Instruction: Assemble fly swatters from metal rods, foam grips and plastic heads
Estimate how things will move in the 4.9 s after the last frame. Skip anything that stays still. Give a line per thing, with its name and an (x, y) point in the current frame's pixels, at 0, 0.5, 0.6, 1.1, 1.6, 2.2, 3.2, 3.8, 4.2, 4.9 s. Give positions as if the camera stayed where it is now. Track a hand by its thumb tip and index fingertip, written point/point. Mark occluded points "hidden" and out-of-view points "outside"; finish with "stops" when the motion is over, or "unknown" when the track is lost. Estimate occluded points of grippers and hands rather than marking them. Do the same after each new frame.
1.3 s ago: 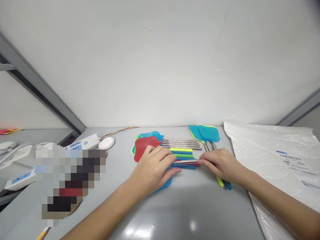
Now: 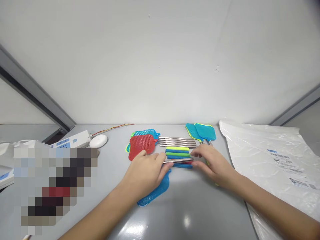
telescopic metal rod: (178, 160) (162, 154) (160, 154) (158, 152) (161, 150) (163, 151) (163, 157) (174, 163) (188, 136) (216, 121)
blue foam grip: (181, 166) (179, 166) (179, 165) (183, 160) (190, 152) (196, 152) (188, 159) (193, 166) (208, 153) (205, 150)
left hand: (170, 163)/(161, 166) (157, 150)/(145, 159) (156, 149)/(143, 160) (146, 145)/(141, 159) (147, 145)/(144, 153) (149, 145)/(144, 157) (153, 151)/(147, 162) (175, 168)/(169, 165) (167, 159)/(159, 143) (182, 177)/(177, 169)
right hand: (193, 162)/(192, 158) (190, 170)/(189, 166) (190, 169)/(190, 166) (194, 164)/(193, 160) (206, 155)/(203, 150) (213, 155)/(211, 150) (203, 163)/(201, 160) (193, 169)/(190, 164) (204, 154)/(200, 152) (204, 142)/(201, 138)

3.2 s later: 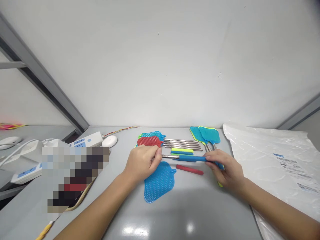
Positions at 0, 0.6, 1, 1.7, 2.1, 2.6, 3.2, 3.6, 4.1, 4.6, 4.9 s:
telescopic metal rod: (169, 157) (179, 163) (192, 137) (219, 124) (212, 134) (204, 141) (206, 147) (205, 149) (205, 150) (196, 150) (188, 151)
blue foam grip: (193, 159) (197, 166) (212, 153) (208, 151) (200, 161) (198, 166) (198, 168) (200, 168) (201, 166) (203, 163) (203, 161)
red foam grip: (190, 169) (190, 169) (190, 169) (189, 162) (186, 161) hidden hidden hidden hidden hidden (187, 165)
left hand: (160, 151)/(155, 161) (180, 167)/(174, 164) (173, 157)/(167, 142) (187, 177)/(183, 169) (186, 172)/(184, 166) (211, 136)/(216, 141) (213, 146)/(214, 155) (212, 148)/(208, 159) (209, 150)/(207, 161) (201, 150)/(203, 156) (189, 150)/(195, 151)
right hand: (208, 163)/(205, 160) (198, 169)/(195, 164) (208, 154)/(204, 153) (208, 143)/(205, 140) (199, 159)/(200, 141) (197, 165)/(197, 163) (196, 168)/(195, 167) (197, 168)/(197, 168) (198, 167)/(199, 169) (197, 168)/(196, 168) (202, 167)/(195, 164)

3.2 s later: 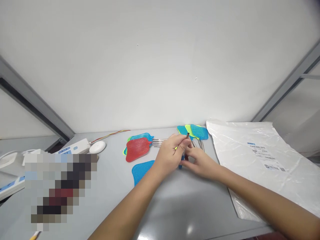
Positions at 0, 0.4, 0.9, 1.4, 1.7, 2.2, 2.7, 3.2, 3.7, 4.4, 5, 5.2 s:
blue plastic swatter head: (145, 174) (145, 174) (145, 174) (145, 174) (145, 174) (145, 174) (145, 174) (145, 174) (145, 174) (146, 181) stops
telescopic metal rod: (186, 143) (186, 144) (186, 145) (178, 146) (170, 147) (161, 165) (165, 166) (168, 168) (168, 168) (171, 161) (171, 166) (172, 165)
blue foam grip: (182, 162) (183, 162) (184, 160) (185, 157) (185, 155) (185, 162) (190, 160) (182, 162) (182, 161) (185, 158) (185, 162) (185, 162)
left hand: (189, 140)/(192, 149) (189, 143)/(188, 153) (188, 144)/(188, 155) (180, 145)/(184, 150) (169, 145)/(175, 146) (155, 168)/(152, 170) (157, 169)/(155, 175) (162, 174)/(159, 179) (164, 174)/(162, 177) (159, 193)/(159, 162) (152, 192)/(158, 163) (154, 191)/(156, 157)
right hand: (180, 162)/(180, 161) (181, 162)/(181, 162) (182, 161)/(183, 163) (181, 162)/(180, 163) (184, 161)/(179, 158) (181, 166)/(182, 161) (183, 162)/(189, 159) (181, 165)/(178, 161) (180, 166)/(180, 161) (183, 162)/(184, 159) (182, 166)/(186, 163) (182, 166)/(186, 163)

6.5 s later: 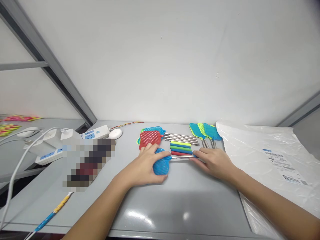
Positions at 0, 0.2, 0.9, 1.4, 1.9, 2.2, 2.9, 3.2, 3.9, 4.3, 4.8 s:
blue plastic swatter head: (159, 163) (159, 163) (160, 161) (160, 160) (164, 135) (159, 140) (160, 148) (161, 148) (163, 152) (161, 145) (161, 146)
telescopic metal rod: (182, 157) (182, 156) (183, 155) (183, 155) (187, 146) (187, 146) (186, 148) (186, 149) (187, 153) (189, 148) (189, 148)
blue foam grip: (196, 156) (196, 156) (197, 155) (198, 154) (202, 149) (204, 149) (200, 149) (200, 150) (200, 153) (202, 149) (202, 150)
left hand: (165, 176)/(173, 156) (165, 176)/(173, 156) (165, 174)/(174, 155) (163, 171)/(173, 153) (170, 149)/(178, 133) (167, 152)/(176, 136) (167, 160)/(176, 145) (167, 161)/(176, 147) (168, 164)/(180, 149) (154, 127)/(151, 117) (164, 135)/(165, 134)
right hand: (194, 159)/(196, 157) (193, 159)/(197, 157) (194, 158)/(195, 156) (195, 157)/(196, 154) (197, 150)/(196, 147) (201, 151)/(199, 147) (197, 151)/(197, 146) (197, 152)/(197, 147) (197, 155)/(198, 151) (198, 151)/(199, 147) (198, 151)/(198, 148)

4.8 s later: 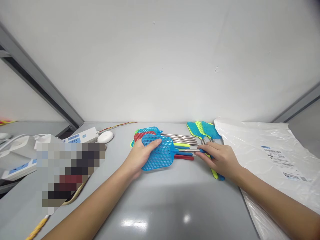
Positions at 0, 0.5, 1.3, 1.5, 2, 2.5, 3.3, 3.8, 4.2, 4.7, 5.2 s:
blue plastic swatter head: (158, 153) (159, 154) (162, 155) (161, 154) (159, 153) (161, 144) (148, 140) (132, 131) (111, 127) (109, 133) (111, 152)
telescopic metal rod: (189, 151) (190, 152) (192, 153) (192, 153) (190, 152) (190, 150) (181, 151) (173, 145) (163, 142) (163, 146) (164, 156)
blue foam grip: (203, 151) (203, 152) (206, 154) (206, 154) (206, 154) (206, 154) (194, 156) (197, 153) (196, 153) (201, 155) hidden
left hand: (161, 138)/(162, 136) (167, 144)/(165, 138) (170, 143)/(168, 140) (171, 145)/(169, 139) (168, 143)/(166, 139) (144, 124)/(164, 131) (164, 144)/(167, 147) (157, 137)/(164, 139) (147, 133)/(155, 137) (171, 145)/(174, 147) (181, 157)/(184, 164)
right hand: (198, 153)/(198, 149) (199, 154)/(200, 150) (199, 155)/(205, 152) (199, 155)/(203, 157) (197, 156)/(206, 155) (197, 152)/(198, 156) (194, 158)/(190, 156) (197, 157)/(193, 155) (196, 157)/(191, 155) (197, 156)/(194, 154) (192, 163)/(190, 158)

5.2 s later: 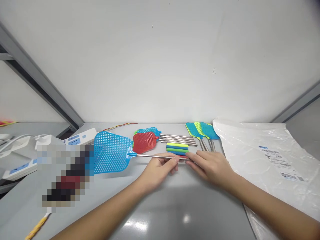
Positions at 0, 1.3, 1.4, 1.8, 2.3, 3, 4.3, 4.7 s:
blue plastic swatter head: (110, 153) (60, 152) (60, 143) (70, 142) (59, 175) (44, 155) (28, 157) hidden
telescopic metal rod: (162, 157) (146, 154) (148, 149) (150, 148) (147, 166) (147, 154) (148, 150) (147, 166)
blue foam grip: hidden hidden hidden hidden (225, 156) (228, 155) (228, 148) (227, 155)
left hand: (179, 158)/(182, 164) (166, 149)/(157, 164) (159, 143)/(151, 158) (162, 144)/(158, 160) (177, 158)/(171, 173) (164, 147)/(154, 160) (162, 144)/(151, 156) (176, 157)/(167, 173)
right hand: (190, 163)/(188, 158) (194, 159)/(203, 163) (194, 157)/(203, 161) (195, 156)/(204, 159) (191, 164)/(190, 160) (193, 156)/(194, 156) (196, 151)/(197, 151) (191, 162)/(193, 161)

